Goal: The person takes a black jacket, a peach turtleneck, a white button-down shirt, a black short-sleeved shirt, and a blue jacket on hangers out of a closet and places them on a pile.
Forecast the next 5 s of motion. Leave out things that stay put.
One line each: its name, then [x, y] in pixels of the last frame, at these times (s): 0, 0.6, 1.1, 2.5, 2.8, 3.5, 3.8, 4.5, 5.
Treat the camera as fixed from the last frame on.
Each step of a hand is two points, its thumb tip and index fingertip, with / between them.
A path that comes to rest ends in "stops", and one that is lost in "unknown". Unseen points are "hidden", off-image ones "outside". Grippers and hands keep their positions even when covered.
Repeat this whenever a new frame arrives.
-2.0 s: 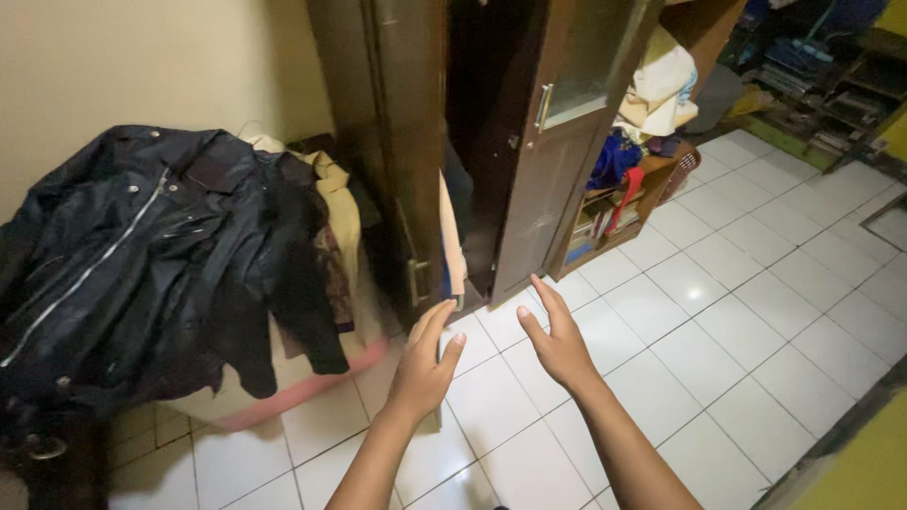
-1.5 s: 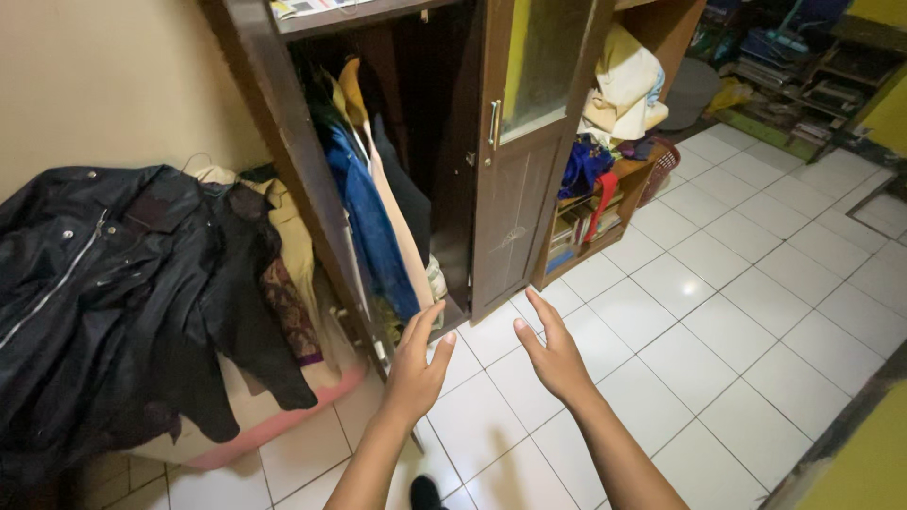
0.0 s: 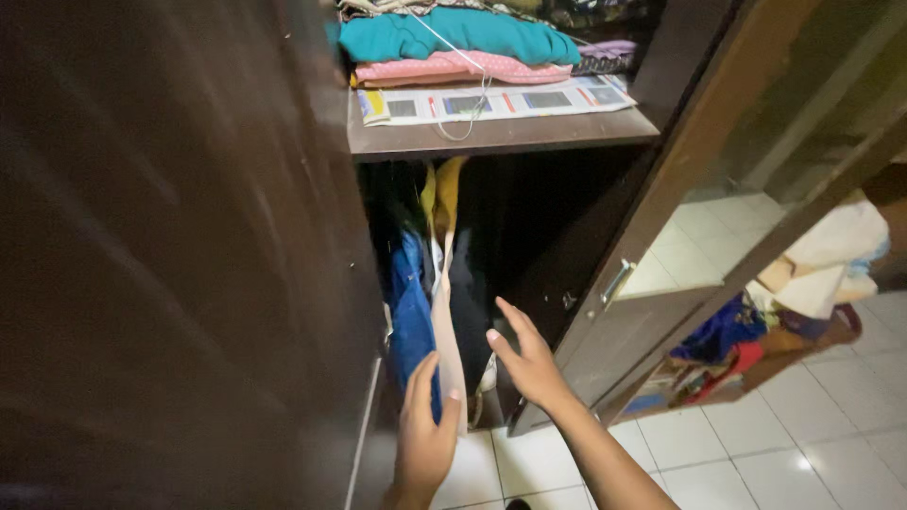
black blazer on a hanger: [469, 312] [469, 312] [469, 312] [526, 306] [516, 322] [505, 325] [522, 330] [575, 348] [617, 393]
left hand: [451, 391]/[434, 354] [500, 294]/[468, 263] [511, 250]/[493, 237] [489, 244]/[475, 250] [497, 245]/[485, 226] [497, 248]/[485, 231] [502, 251]/[491, 232] [532, 282]/[526, 252] [548, 311]/[549, 297]
right hand: [492, 334]/[499, 300] [573, 302]/[573, 273] [520, 245]/[518, 229] [526, 225]/[523, 220] [500, 207]/[502, 198] [490, 219]/[492, 202] [523, 256]/[519, 259] [593, 302]/[575, 300] [647, 344]/[625, 340]

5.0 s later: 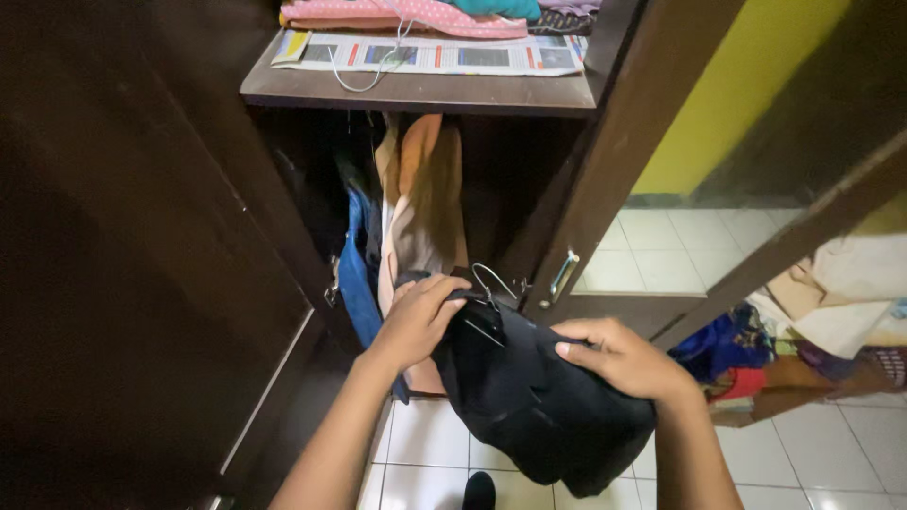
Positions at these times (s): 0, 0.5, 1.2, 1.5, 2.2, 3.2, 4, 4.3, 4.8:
black blazer on a hanger: [536, 397] [461, 494] outside outside outside outside outside outside outside
left hand: [458, 303]/[465, 288] [394, 478]/[392, 460] outside outside outside outside outside outside outside
right hand: [559, 352]/[542, 343] [500, 448]/[491, 435] outside outside outside outside outside outside outside

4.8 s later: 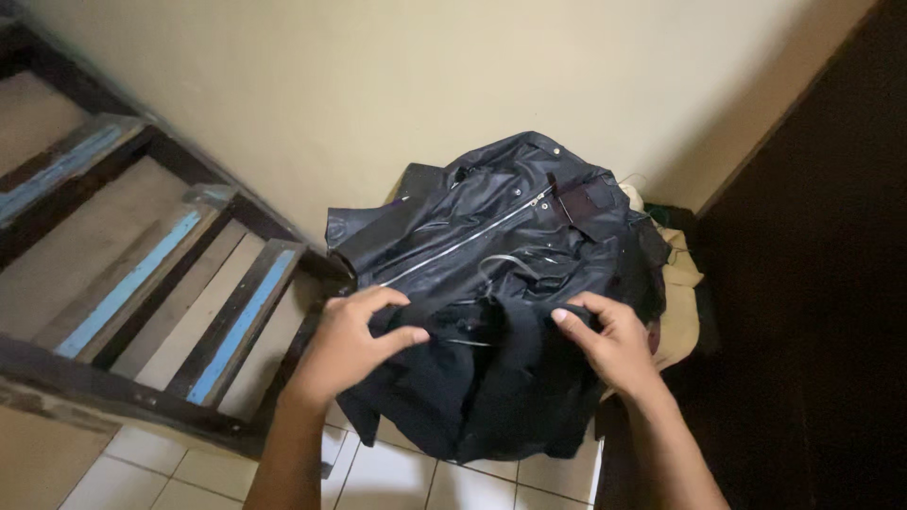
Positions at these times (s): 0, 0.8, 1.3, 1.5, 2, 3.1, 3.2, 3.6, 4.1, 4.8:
black blazer on a hanger: [471, 385] [473, 281] [508, 237] [520, 247] [511, 267] [481, 289] stops
left hand: [423, 334]/[403, 303] [372, 229]/[339, 183] [435, 195]/[416, 150] [448, 204]/[445, 162] [454, 225]/[452, 199] [461, 226]/[457, 198] [462, 225]/[455, 198] [468, 241]/[459, 209] [501, 289]/[503, 258] [691, 441]/[700, 397]
right hand: [557, 317]/[560, 320] [601, 233]/[594, 241] [645, 174]/[635, 180] [644, 181]/[641, 186] [610, 205]/[624, 191] [564, 253]/[577, 227] [563, 257]/[579, 229] [566, 287]/[591, 259] [584, 343]/[615, 311] [737, 482]/[774, 443]

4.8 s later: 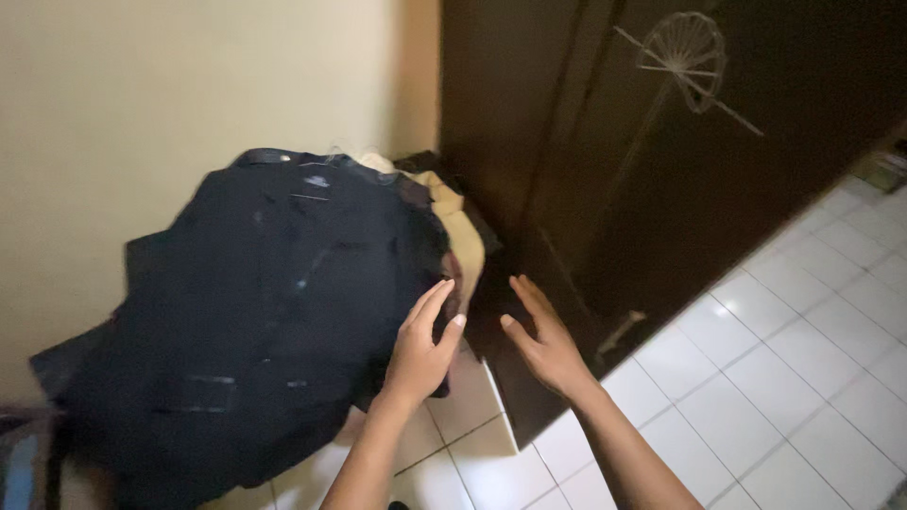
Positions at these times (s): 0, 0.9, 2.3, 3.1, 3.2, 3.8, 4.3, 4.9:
left hand: [458, 317]/[451, 281] [729, 404]/[707, 356] [690, 239]/[659, 211] [656, 206]/[625, 183] [635, 194]/[606, 171] [583, 174]/[564, 152] [602, 163]/[591, 147] [579, 160]/[567, 146]
right hand: [504, 321]/[513, 279] [755, 404]/[739, 366] [760, 246]/[734, 229] [709, 212]/[685, 198] [685, 202]/[665, 190] [610, 172]/[595, 163] [578, 153]/[571, 148] [571, 156]/[571, 165]

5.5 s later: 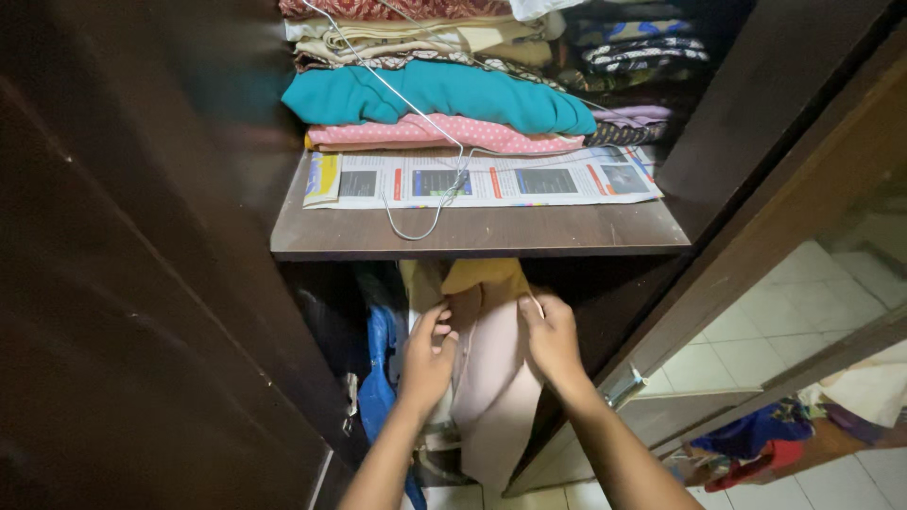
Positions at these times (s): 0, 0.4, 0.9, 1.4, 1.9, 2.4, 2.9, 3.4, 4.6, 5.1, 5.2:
peach turtleneck on a hanger: [496, 371] [503, 368] [493, 348] [484, 356] [472, 400] [481, 496] outside outside outside outside outside
left hand: [451, 337]/[446, 307] [453, 344]/[446, 307] [444, 353]/[440, 316] [456, 360]/[450, 328] [476, 375]/[478, 374] [497, 478]/[502, 453] outside outside outside outside outside
right hand: [525, 302]/[523, 312] [516, 303]/[507, 297] [515, 262]/[516, 272] [501, 321]/[494, 318] [475, 396]/[467, 385] outside outside outside outside outside outside

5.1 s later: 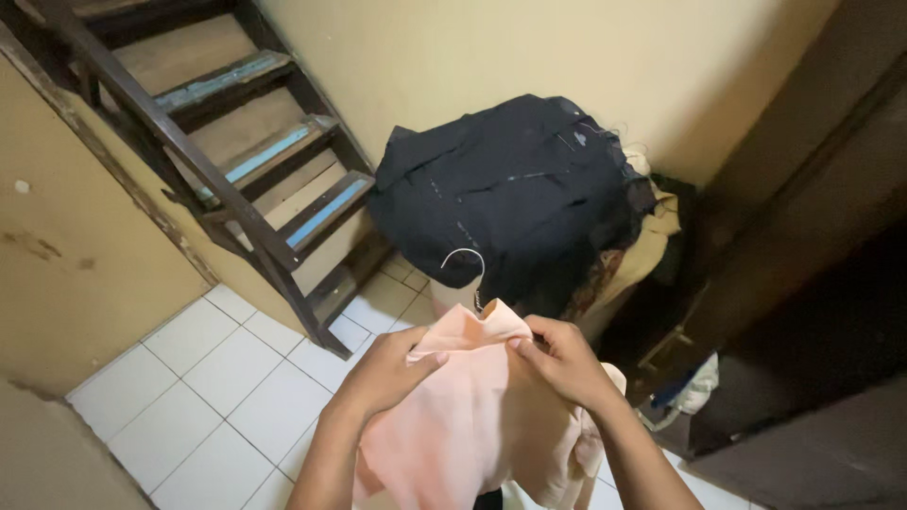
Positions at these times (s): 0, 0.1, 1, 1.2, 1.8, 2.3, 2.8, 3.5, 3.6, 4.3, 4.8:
peach turtleneck on a hanger: [475, 411] [468, 392] [393, 219] [379, 199] [405, 165] [465, 131] [551, 149] [558, 163] [557, 163] [540, 165] [540, 165]
left hand: [446, 357]/[441, 338] [441, 336]/[436, 334] [383, 191]/[379, 202] [373, 164]/[364, 175] [394, 116]/[382, 123] [454, 99]/[455, 72] [483, 173]/[476, 150] [483, 186]/[477, 163] [483, 187]/[476, 165] [469, 183]/[469, 165] [484, 188]/[494, 165]
right hand: [514, 341]/[517, 346] [505, 320]/[505, 322] [419, 187]/[424, 177] [419, 161]/[431, 144] [459, 143]/[466, 152] [542, 114]/[537, 125] [654, 153]/[645, 163] [633, 189]/[657, 187] [628, 189]/[652, 187] [571, 185]/[595, 181] [551, 215]/[584, 208]

